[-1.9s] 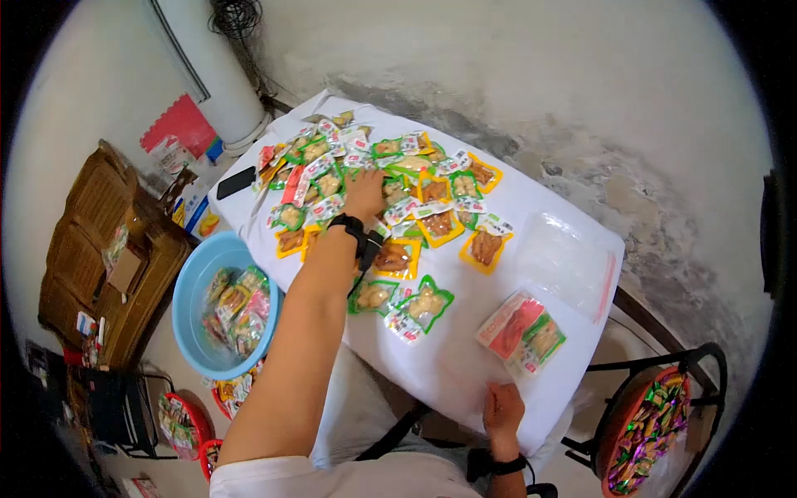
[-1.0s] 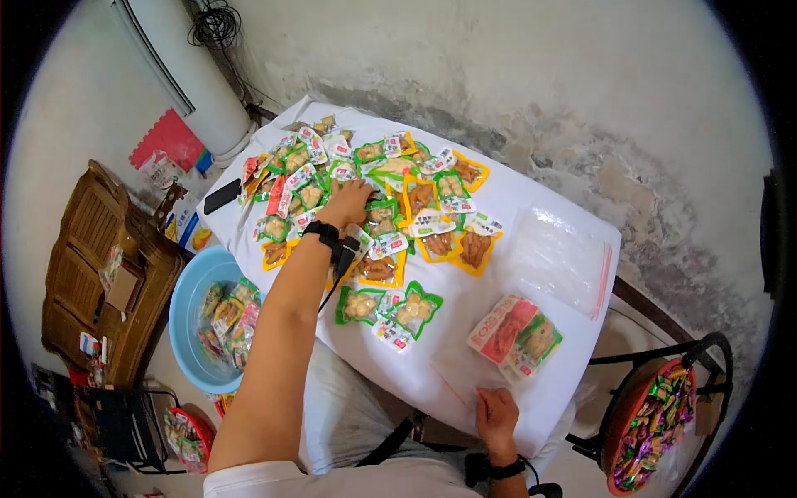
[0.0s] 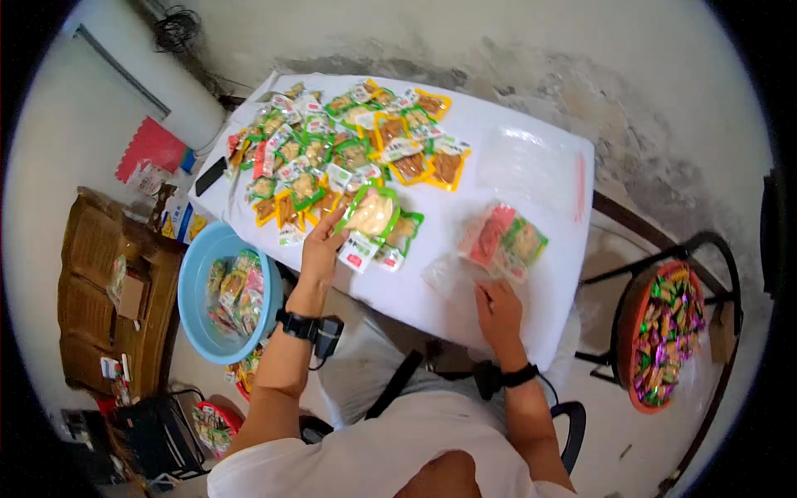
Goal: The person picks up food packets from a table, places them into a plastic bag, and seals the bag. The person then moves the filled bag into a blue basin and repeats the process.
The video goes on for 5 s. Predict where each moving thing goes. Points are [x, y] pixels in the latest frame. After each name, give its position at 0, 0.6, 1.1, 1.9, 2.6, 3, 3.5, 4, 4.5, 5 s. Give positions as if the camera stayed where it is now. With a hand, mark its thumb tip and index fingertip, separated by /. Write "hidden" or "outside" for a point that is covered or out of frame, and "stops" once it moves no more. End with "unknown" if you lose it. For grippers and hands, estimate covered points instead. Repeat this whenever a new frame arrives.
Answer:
green packet of pale food: [367, 222] [458, 294] [495, 271] [512, 242] stops
small clear packet of brown snack: hidden hidden hidden hidden hidden hidden hidden hidden [324, 131] [460, 293]
left hand: [346, 227]/[339, 206] [440, 295]/[442, 276] [472, 290]/[472, 270] [499, 266]/[498, 257] [501, 259]/[498, 255] [464, 290]/[467, 279] [337, 153]/[335, 134] [340, 144]/[340, 136] [332, 140]/[329, 132] [462, 292]/[466, 286]
right hand: [478, 288]/[478, 283] [477, 297]/[479, 287] [483, 300]/[484, 292] [488, 301]/[486, 293] [487, 301]/[484, 294] [484, 303]/[483, 295] [484, 305]/[483, 298] [481, 306]/[481, 295] [486, 299]/[485, 292] [485, 298]/[486, 289]

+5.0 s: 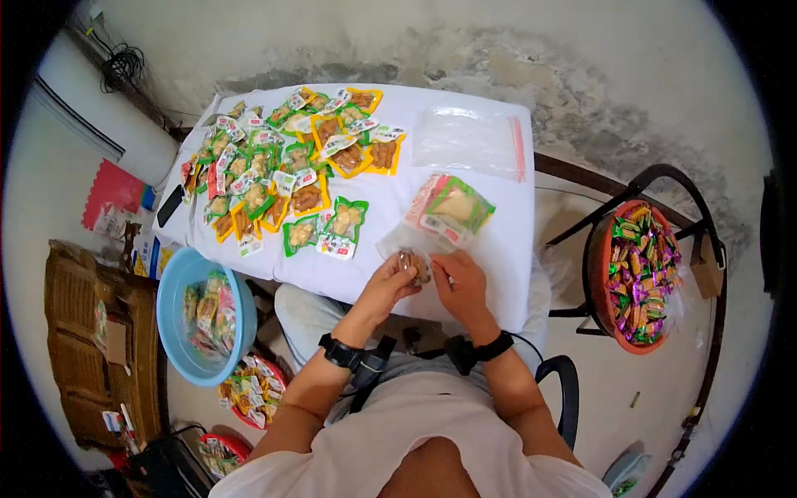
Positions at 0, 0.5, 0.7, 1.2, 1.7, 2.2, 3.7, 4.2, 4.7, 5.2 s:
clear zip bag with snack packets: [438, 222] [445, 224] [444, 227] [441, 232] [451, 211] [462, 237] [441, 243] [455, 244] [464, 247] [473, 250]
small clear packet of brown snack: [411, 265] [424, 251] [425, 255] [428, 262] hidden hidden hidden hidden hidden hidden
left hand: [412, 264]/[417, 258] [427, 255]/[434, 241] [416, 268]/[419, 247] [391, 276]/[396, 251] [399, 220]/[399, 211] [408, 220]/[407, 210] [430, 222]/[427, 218] [443, 223]/[440, 218] [453, 222]/[450, 219] [471, 223]/[469, 221]
right hand: [435, 264]/[434, 255] [439, 271]/[438, 261] [439, 281]/[440, 265] [450, 293]/[449, 284] [494, 227]/[495, 223] [526, 223]/[523, 216] [447, 223]/[451, 222] [470, 222]/[473, 220] [484, 225]/[488, 220] [493, 227]/[497, 222]

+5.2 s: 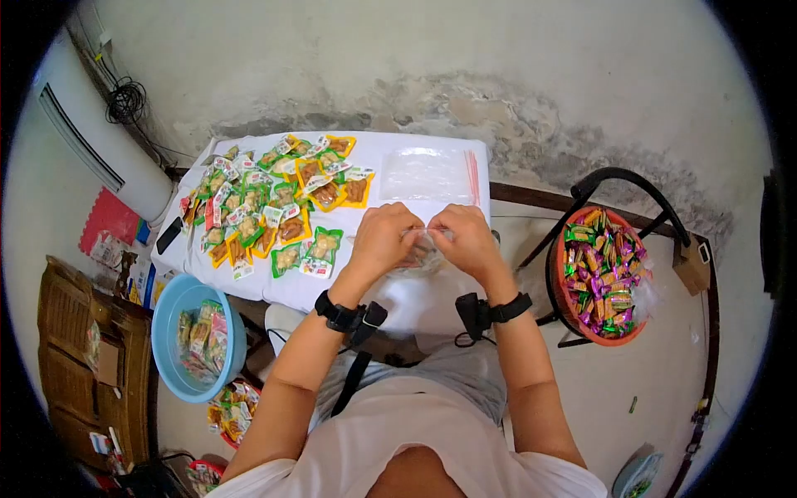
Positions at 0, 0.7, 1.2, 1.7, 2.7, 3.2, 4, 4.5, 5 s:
clear zip bag with snack packets: [420, 251] [430, 257] [432, 258] [427, 254] [408, 250] [395, 250] [414, 252] [391, 264] [223, 327]
left hand: [416, 230]/[414, 228] [436, 229]/[433, 226] [438, 229]/[437, 227] [424, 227]/[423, 225] [393, 230]/[391, 228] [354, 232]/[350, 221] [403, 235]/[400, 232] [380, 240]/[380, 241] [200, 305]/[202, 304]
right hand: [434, 232]/[437, 227] [453, 228]/[455, 226] [449, 230]/[453, 227] [448, 227]/[450, 225] [426, 229]/[427, 228] [422, 229]/[424, 228] [439, 231]/[443, 230] [474, 228]/[478, 227] [423, 265]/[427, 267]

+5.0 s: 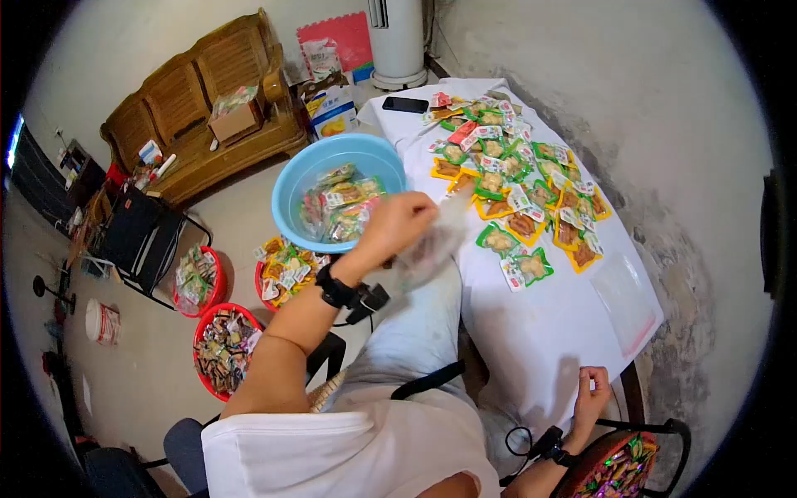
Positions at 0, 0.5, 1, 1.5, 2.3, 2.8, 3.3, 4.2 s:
clear zip bag with snack packets: [430, 247] [329, 194] [348, 189] [370, 144] [365, 143] [361, 138] [374, 178] [375, 187]
left hand: [433, 210]/[431, 208] [317, 154]/[318, 160] [343, 160]/[344, 168] [346, 124]/[349, 129] [355, 115]/[356, 117] [350, 107]/[348, 109] [387, 198]/[388, 194] [366, 176]/[346, 178]
right hand: [585, 369]/[584, 373] [559, 343]/[559, 348] [540, 324]/[542, 326] [533, 321]/[535, 323] [528, 320]/[530, 320] stops

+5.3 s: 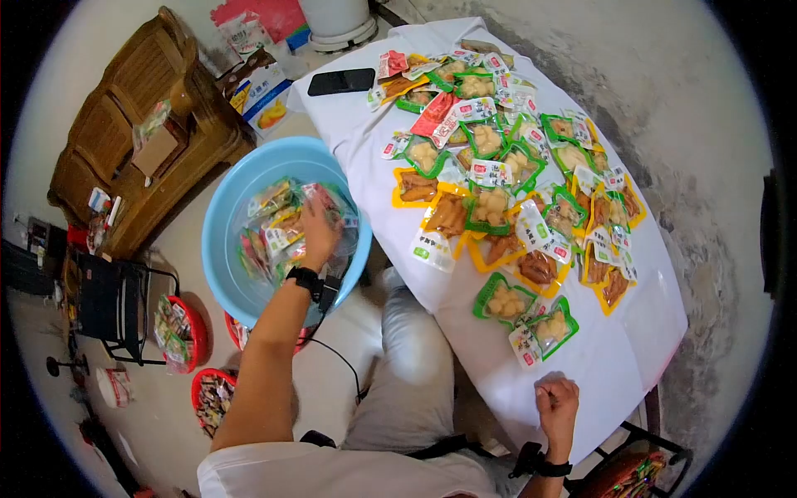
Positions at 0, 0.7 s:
left hand: [334, 212]/[319, 197] [347, 243]/[352, 235]

